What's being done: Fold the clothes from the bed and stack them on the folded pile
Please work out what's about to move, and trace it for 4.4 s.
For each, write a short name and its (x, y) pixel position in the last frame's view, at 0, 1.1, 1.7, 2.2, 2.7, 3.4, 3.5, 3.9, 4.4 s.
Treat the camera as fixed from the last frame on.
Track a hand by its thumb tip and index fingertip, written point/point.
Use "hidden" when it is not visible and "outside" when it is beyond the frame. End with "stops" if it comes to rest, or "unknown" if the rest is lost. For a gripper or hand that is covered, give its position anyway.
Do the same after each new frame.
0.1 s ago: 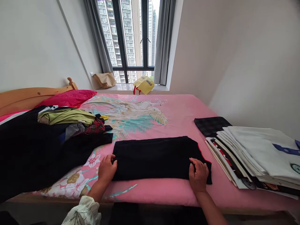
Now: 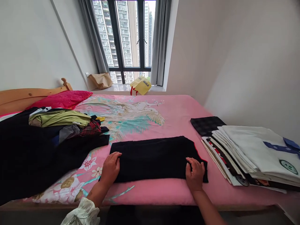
black cardigan with red trim: (156, 160) (153, 161) (151, 161) (140, 164) (164, 159) (169, 159) (169, 157) stops
left hand: (118, 158)/(121, 154) (117, 151)/(110, 157) (116, 151)/(113, 155) (103, 156)/(101, 159) (153, 141)/(150, 136) (166, 154)/(164, 144) (167, 157)/(164, 146) (178, 173)/(179, 155) (182, 171)/(185, 157)
right hand: (189, 165)/(187, 159) (157, 150)/(161, 143) (157, 149)/(161, 142) (204, 168)/(205, 162) (209, 172)/(209, 167) (211, 172)/(210, 165) stops

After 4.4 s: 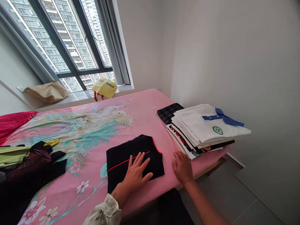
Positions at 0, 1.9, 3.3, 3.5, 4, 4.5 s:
black cardigan with red trim: (135, 162) (114, 132) (110, 182) (110, 191) (110, 190) (110, 194)
left hand: (148, 172)/(148, 157) (107, 117)/(106, 115) (88, 211)/(89, 206) outside/(88, 218) (81, 218)/(83, 221) (81, 223)/(86, 224)
right hand: (175, 159)/(174, 153) (174, 161)/(174, 155) (127, 186)/(133, 189) (130, 191)/(134, 190) (131, 179)/(134, 181) (131, 179)/(133, 182)

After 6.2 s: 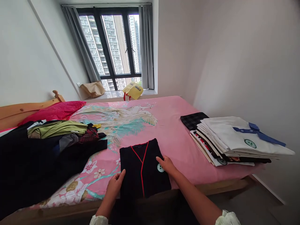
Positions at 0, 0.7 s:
left hand: (126, 168)/(125, 174) (136, 162)/(129, 156)
right hand: (158, 156)/(158, 159) (147, 157)/(150, 149)

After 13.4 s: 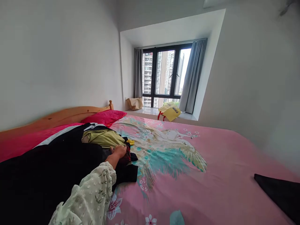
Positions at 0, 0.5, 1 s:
olive green color-block T-shirt: (104, 137) (126, 186) outside

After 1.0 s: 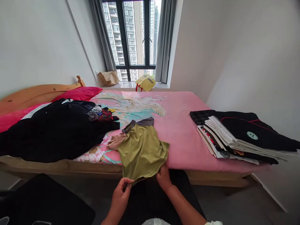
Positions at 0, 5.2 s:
olive green color-block T-shirt: (141, 150) outside
left hand: (132, 183)/(132, 183) (61, 211)/(64, 203)

